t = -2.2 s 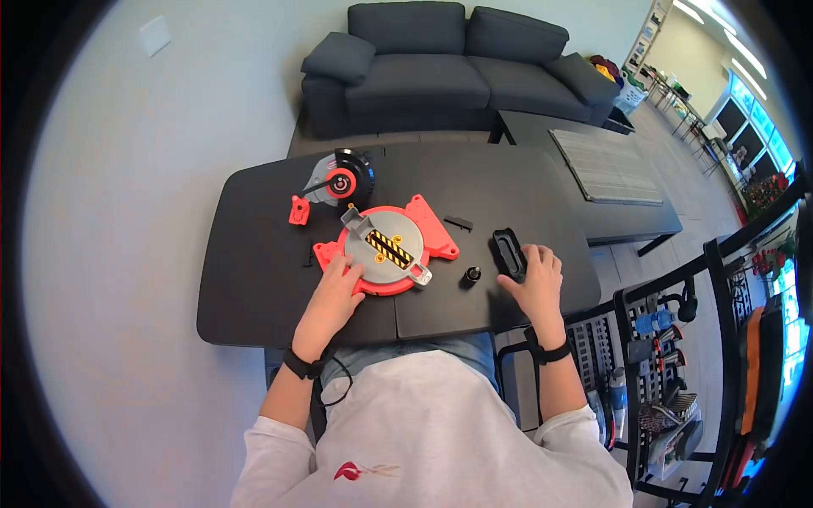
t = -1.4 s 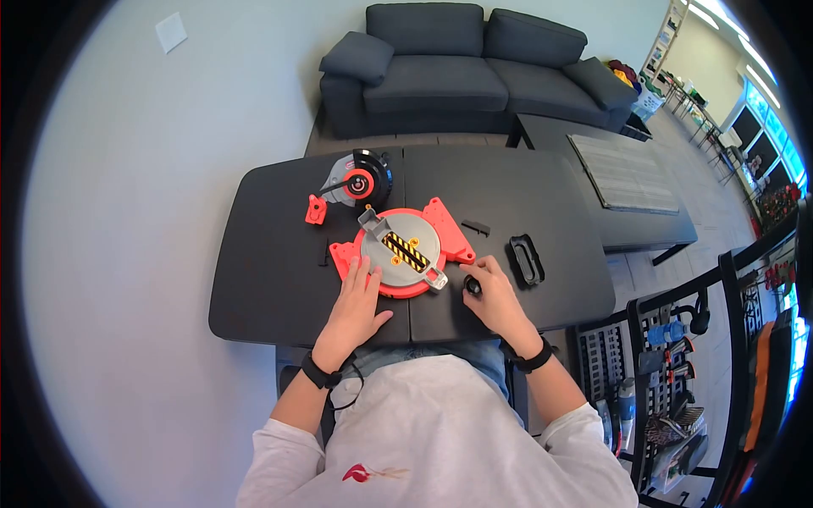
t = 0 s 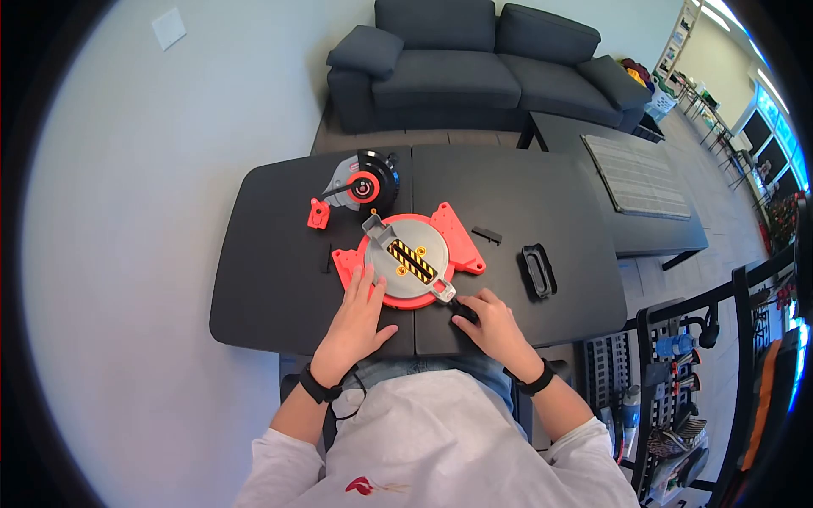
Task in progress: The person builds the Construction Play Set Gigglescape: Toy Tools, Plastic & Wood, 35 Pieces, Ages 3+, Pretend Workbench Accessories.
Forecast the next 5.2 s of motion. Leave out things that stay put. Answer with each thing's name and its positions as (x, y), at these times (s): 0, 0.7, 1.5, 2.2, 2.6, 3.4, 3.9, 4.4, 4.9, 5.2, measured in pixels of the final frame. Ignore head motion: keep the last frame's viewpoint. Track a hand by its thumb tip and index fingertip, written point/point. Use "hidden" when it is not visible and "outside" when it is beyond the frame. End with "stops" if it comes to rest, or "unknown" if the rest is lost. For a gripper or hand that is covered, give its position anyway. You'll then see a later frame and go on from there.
left hand: (392, 329)/(381, 279) (391, 329)/(380, 281) (384, 319)/(380, 281) (369, 312)/(375, 280) stops
right hand: (455, 320)/(459, 299) (463, 305)/(464, 295) (455, 309)/(468, 291) stops

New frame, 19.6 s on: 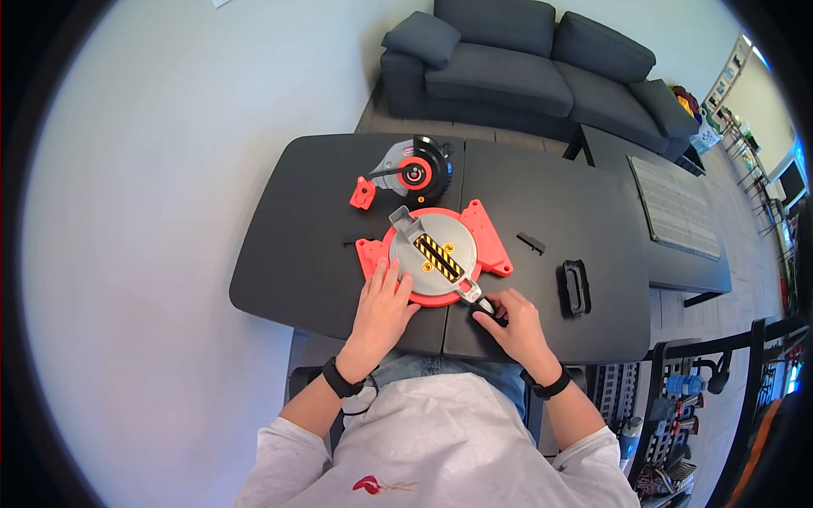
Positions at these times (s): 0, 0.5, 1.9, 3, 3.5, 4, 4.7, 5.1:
left hand: (412, 306)/(406, 274) (407, 304)/(406, 275) (410, 305)/(407, 274) (409, 304)/(409, 273) (425, 316)/(426, 262) (430, 319)/(429, 262) (434, 316)/(430, 263) (435, 313)/(430, 262)

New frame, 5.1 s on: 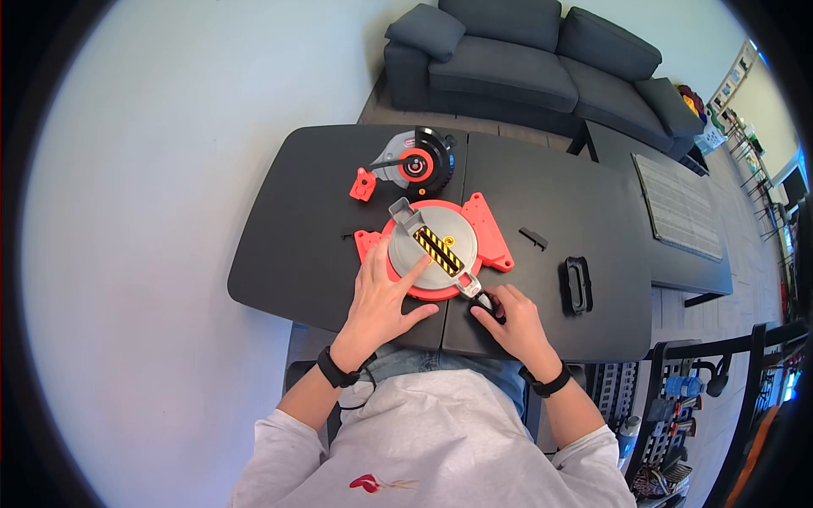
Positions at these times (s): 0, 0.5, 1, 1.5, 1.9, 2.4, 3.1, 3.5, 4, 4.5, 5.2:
left hand: (433, 308)/(429, 256) (433, 309)/(428, 256) (432, 310)/(428, 258) (422, 309)/(416, 256) (420, 299)/(408, 258) stops

